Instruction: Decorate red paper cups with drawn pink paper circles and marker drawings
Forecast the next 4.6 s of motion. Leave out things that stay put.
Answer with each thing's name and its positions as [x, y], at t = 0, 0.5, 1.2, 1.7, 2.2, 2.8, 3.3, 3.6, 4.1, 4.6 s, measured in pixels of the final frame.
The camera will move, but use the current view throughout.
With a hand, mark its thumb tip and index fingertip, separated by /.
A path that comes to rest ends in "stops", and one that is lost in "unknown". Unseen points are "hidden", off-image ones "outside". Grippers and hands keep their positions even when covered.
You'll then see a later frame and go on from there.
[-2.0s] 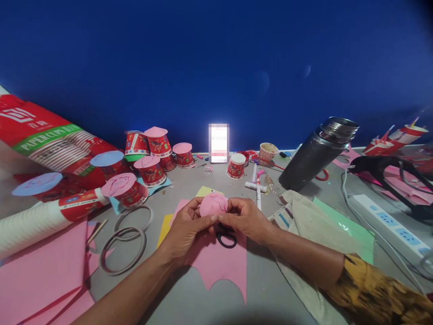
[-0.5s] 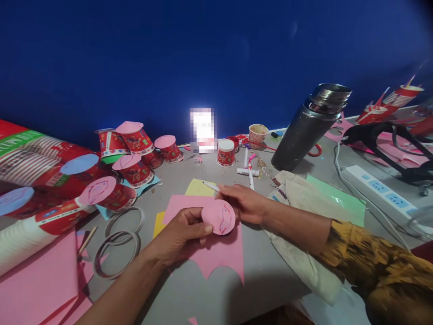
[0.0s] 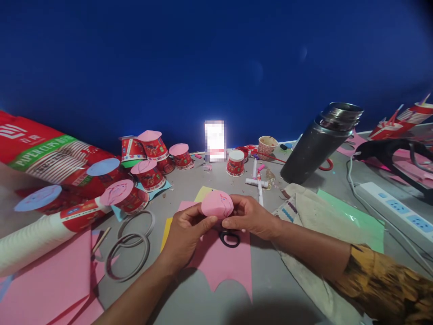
pink paper circle with drawing: [217, 205] [226, 222] [222, 217] [193, 206] [195, 209] [197, 213] [197, 213] [197, 210] stops
white glue stick: [256, 182] [256, 182] [256, 182] [256, 182] [256, 182] [256, 182] [256, 182] [254, 180] [230, 196] [210, 199]
white marker: [260, 192] [260, 192] [260, 192] [260, 192] [260, 192] [266, 191] [260, 170] [264, 171] [269, 173] [269, 173]
left hand: [220, 216]/[219, 214] [210, 227]/[220, 225] [219, 217]/[213, 208] [198, 201]/[193, 203] unknown
right hand: [221, 227]/[216, 211] [226, 204]/[227, 216] [223, 203]/[230, 209] [225, 234]/[227, 226] [229, 214]/[236, 215] [259, 184]/[266, 183] [258, 174]/[263, 173] [253, 182]/[259, 182] [225, 201]/[226, 200] [208, 204]/[207, 202]

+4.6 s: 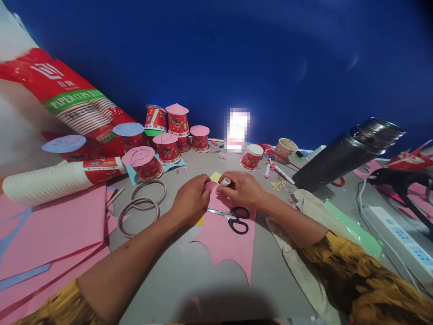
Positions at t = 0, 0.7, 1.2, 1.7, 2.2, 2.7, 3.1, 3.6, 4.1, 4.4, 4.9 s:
pink paper circle with drawing: [210, 191] [211, 195] [209, 193] [210, 194] [211, 192] [206, 186] [203, 180] [198, 173] [211, 181] [215, 181] [213, 187]
white glue stick: [225, 183] [227, 183] [222, 177] [220, 177] [218, 177] [223, 175] [226, 174] [226, 175] [229, 199] stops
left hand: [211, 186]/[210, 191] [202, 200]/[211, 201] [201, 198]/[211, 202] [203, 200]/[209, 204] [203, 200]/[209, 204] [203, 199]/[209, 205] [203, 199]/[210, 204] [194, 174]/[196, 175] [212, 178]/[205, 182] [213, 176]/[204, 177] [215, 181]/[205, 173]
right hand: [219, 188]/[219, 186] [220, 188]/[221, 185] [220, 182]/[219, 179] [221, 181]/[219, 180] [216, 183]/[215, 183] [220, 180]/[218, 179] [222, 177]/[220, 174] [230, 175]/[227, 174] [221, 175]/[223, 183] [224, 174]/[228, 183] [222, 179]/[223, 186]

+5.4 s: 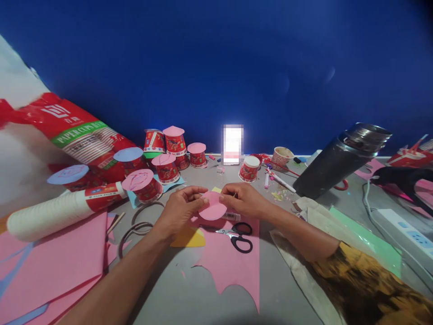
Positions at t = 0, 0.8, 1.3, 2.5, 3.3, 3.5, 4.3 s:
pink paper circle with drawing: [212, 206] [210, 210] [210, 210] [215, 216] stops
left hand: [213, 200]/[207, 193] [212, 203]/[205, 202] [212, 201]/[205, 203] [216, 204]/[210, 212] stops
right hand: [221, 198]/[222, 204] [220, 201]/[221, 207] [219, 202]/[221, 208] [220, 201]/[217, 205] [216, 206]/[217, 207] stops

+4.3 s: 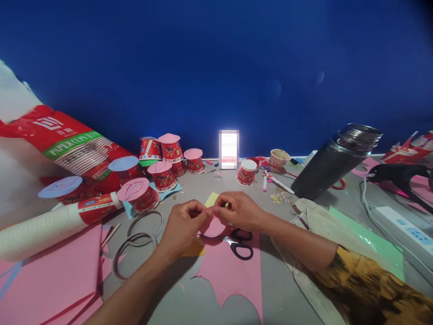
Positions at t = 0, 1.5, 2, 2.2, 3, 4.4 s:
pink paper circle with drawing: [213, 223] [210, 197] [218, 202] [218, 198] [212, 205] [210, 199]
left hand: [216, 210]/[207, 220] [212, 203]/[211, 208] [217, 208]/[218, 211] [209, 201]/[213, 208] [215, 203]/[217, 208] [208, 198]/[211, 200]
right hand: [216, 211]/[216, 214] [224, 192]/[220, 192] [220, 189]/[228, 197] [222, 184]/[229, 195] [217, 193]/[225, 201] [218, 196]/[222, 200]

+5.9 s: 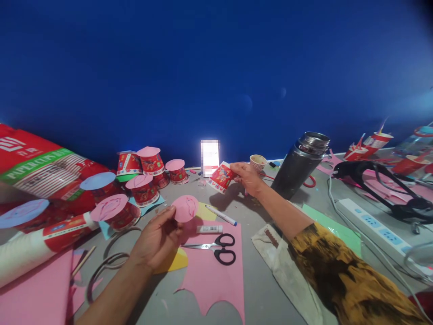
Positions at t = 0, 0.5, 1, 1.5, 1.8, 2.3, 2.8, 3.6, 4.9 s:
pink paper circle with drawing: hidden [177, 206] [185, 224] [204, 220] [216, 217] stops
white glue stick: [210, 229] [210, 229] [210, 229] [210, 229] [208, 230] [207, 196] [209, 192] [212, 206] [214, 214]
red paper cup with white base: [221, 177] [204, 199] [205, 192] [192, 216] [174, 204] [177, 210] [186, 216] [195, 226] [197, 226]
right hand: [228, 164]/[226, 171] [206, 196]/[207, 183] [208, 190]/[211, 177] [193, 214]/[194, 195] [210, 227]/[215, 221] [210, 202]/[214, 205] [210, 193]/[210, 189] [206, 211]/[204, 210] [207, 220]/[205, 222]

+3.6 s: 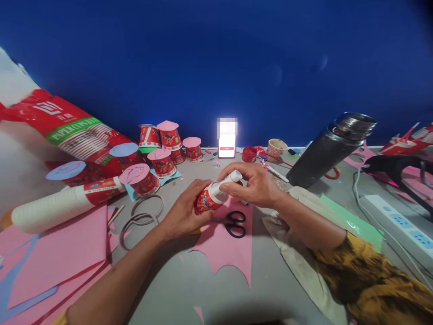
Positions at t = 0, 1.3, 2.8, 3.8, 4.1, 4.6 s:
white glue stick: [229, 180] [231, 187] [231, 173] [240, 163] stops
red paper cup with white base: [209, 199] [210, 199] [200, 188] [199, 186] [196, 186] [197, 182]
left hand: [212, 210]/[219, 188] [221, 209]/[219, 189] [202, 194]/[201, 173] [206, 191]/[202, 178] [206, 192]/[195, 176] [201, 194]/[206, 198]
right hand: [222, 185]/[220, 183] [223, 193]/[221, 195] [221, 171]/[228, 178] [230, 166]/[229, 164] [233, 174]/[227, 167] [237, 178]/[226, 170]

